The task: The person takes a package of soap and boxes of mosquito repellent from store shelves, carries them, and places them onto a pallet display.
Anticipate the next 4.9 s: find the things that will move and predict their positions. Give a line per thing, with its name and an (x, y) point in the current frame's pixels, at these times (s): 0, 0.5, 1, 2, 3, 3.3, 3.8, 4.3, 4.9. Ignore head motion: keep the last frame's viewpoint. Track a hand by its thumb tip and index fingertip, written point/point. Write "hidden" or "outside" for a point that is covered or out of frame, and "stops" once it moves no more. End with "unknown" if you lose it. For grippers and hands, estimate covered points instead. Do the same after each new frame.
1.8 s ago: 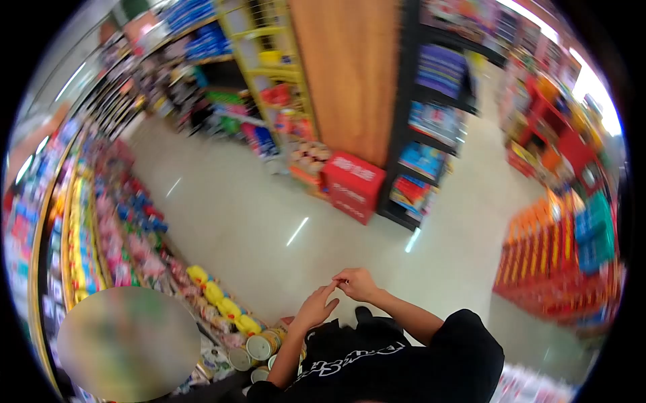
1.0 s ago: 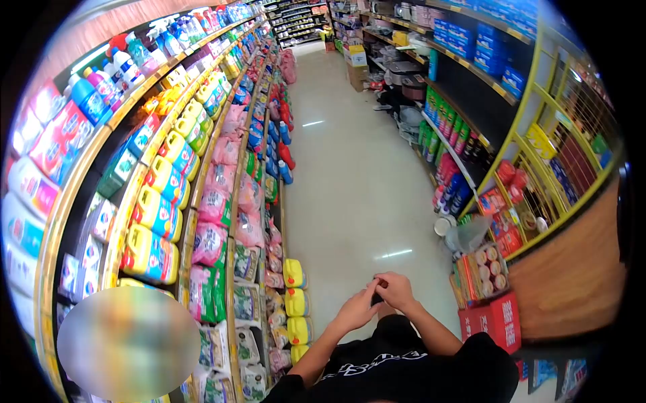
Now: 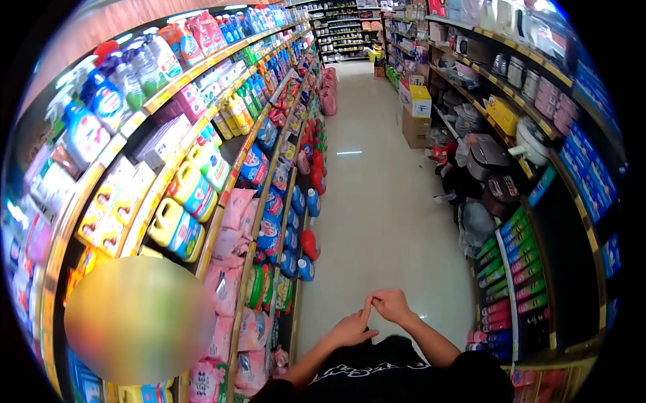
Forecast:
green wrapped soap multipack: hidden (252, 48) (252, 48) (252, 48) (276, 36) (304, 41) (342, 69) (410, 167) outside
left hand: (376, 332)/(367, 297) (372, 196)/(359, 175) (344, 127)/(322, 121) (262, 49)/(257, 44) (283, 39)/(284, 36) (320, 44)/(320, 41) (344, 65)/(357, 62) (384, 124)/(408, 125) outside
right hand: (372, 301)/(369, 300) (360, 176)/(358, 174) (325, 117)/(323, 118) (266, 45)/(264, 42) (279, 38)/(281, 32) (307, 43)/(305, 36) (352, 68)/(341, 58) (397, 158)/(377, 164) outside

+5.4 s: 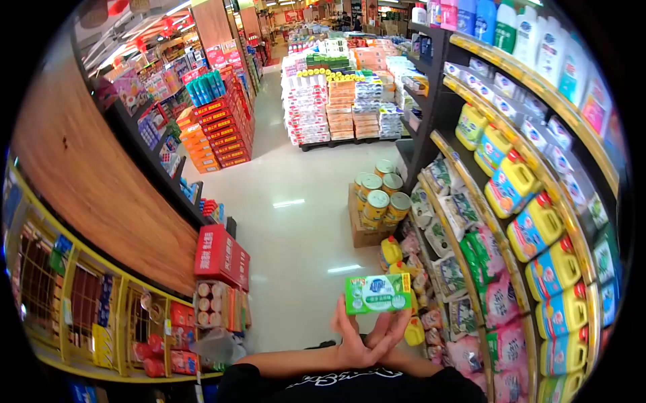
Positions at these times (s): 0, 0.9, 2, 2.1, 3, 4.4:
green wrapped soap multipack: (378, 294) (303, 97) (348, 53) (352, 52) (369, 60) (358, 56)
left hand: (390, 337)/(351, 300) (317, 129)/(296, 117) (354, 71)/(345, 66) (358, 70)/(350, 64) (375, 73)/(363, 73) (335, 83)/(331, 83)
right hand: (371, 325)/(385, 298) (315, 118)/(321, 117) (354, 69)/(359, 67) (358, 68)/(363, 66) (372, 74)/(373, 74) (335, 86)/(332, 87)

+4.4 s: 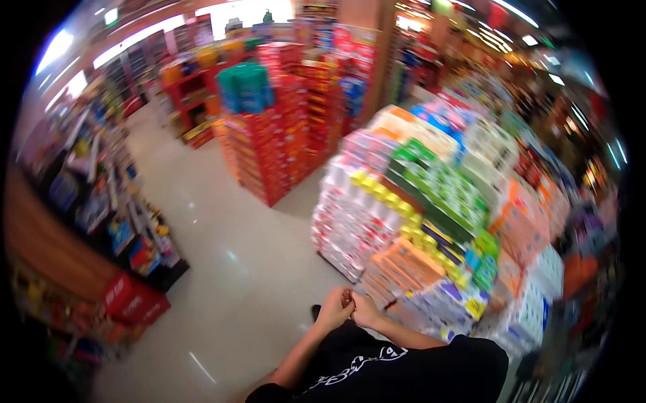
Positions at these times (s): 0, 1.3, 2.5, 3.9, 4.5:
left hand: (354, 304)/(350, 291) (101, 395)/(96, 395) unknown
right hand: (347, 308)/(345, 297) outside/(97, 400) unknown

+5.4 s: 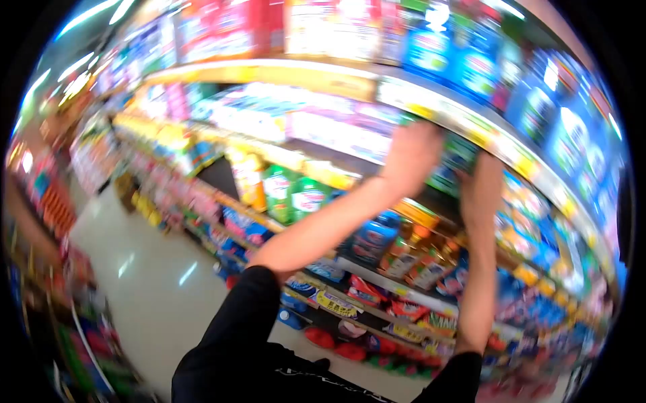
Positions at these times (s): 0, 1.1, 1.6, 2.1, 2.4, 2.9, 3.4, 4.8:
green wrapped soap multipack: (454, 161) (86, 267) (61, 233) (57, 225) (63, 210) (73, 185) (72, 180) (93, 142)
left hand: (433, 154)/(431, 147) (89, 291)/(78, 278) (65, 245)/(57, 240) (60, 228)/(57, 230) (64, 213)/(62, 215) (71, 188)/(72, 191) (70, 187)/(72, 188) (91, 146)/(92, 146)
right hand: (461, 172)/(477, 152) (88, 284)/(99, 260) (64, 242)/(67, 226) (59, 229)/(60, 216) (63, 215)/(68, 204) (71, 187)/(77, 181) (70, 179)/(74, 174) (93, 142)/(96, 139)

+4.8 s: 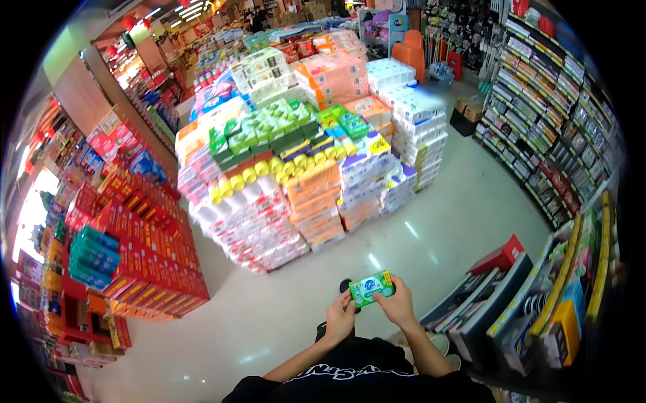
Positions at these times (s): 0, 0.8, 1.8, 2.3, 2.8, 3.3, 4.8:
green wrapped soap multipack: (371, 288) (380, 146) (363, 137) stops
left hand: (353, 304)/(351, 292) (379, 152)/(370, 148) (369, 150)/(352, 147) (339, 212)/(328, 215) (314, 268)/(308, 273) (303, 232)/(297, 236) (235, 265)/(237, 269)
right hand: (375, 296)/(387, 277) (383, 153)/(390, 147) (368, 144)/(371, 137) (356, 180)/(359, 165) (322, 210)/(313, 190) (332, 195)/(328, 177) (268, 208)/(265, 191)

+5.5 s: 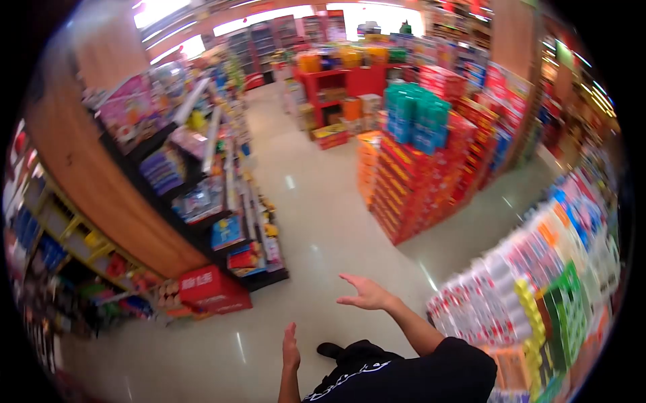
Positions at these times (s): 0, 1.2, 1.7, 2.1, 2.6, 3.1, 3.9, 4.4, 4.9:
left hand: (290, 327)/(296, 321) (117, 381)/(120, 380) (97, 385)/(102, 386) (91, 393)/(95, 394) (64, 376)/(66, 377) unknown
right hand: (340, 301)/(341, 273) (125, 350)/(121, 340) (89, 353)/(87, 347) (84, 365)/(81, 360) (74, 362)/(72, 356) (53, 366)/(51, 364) unknown

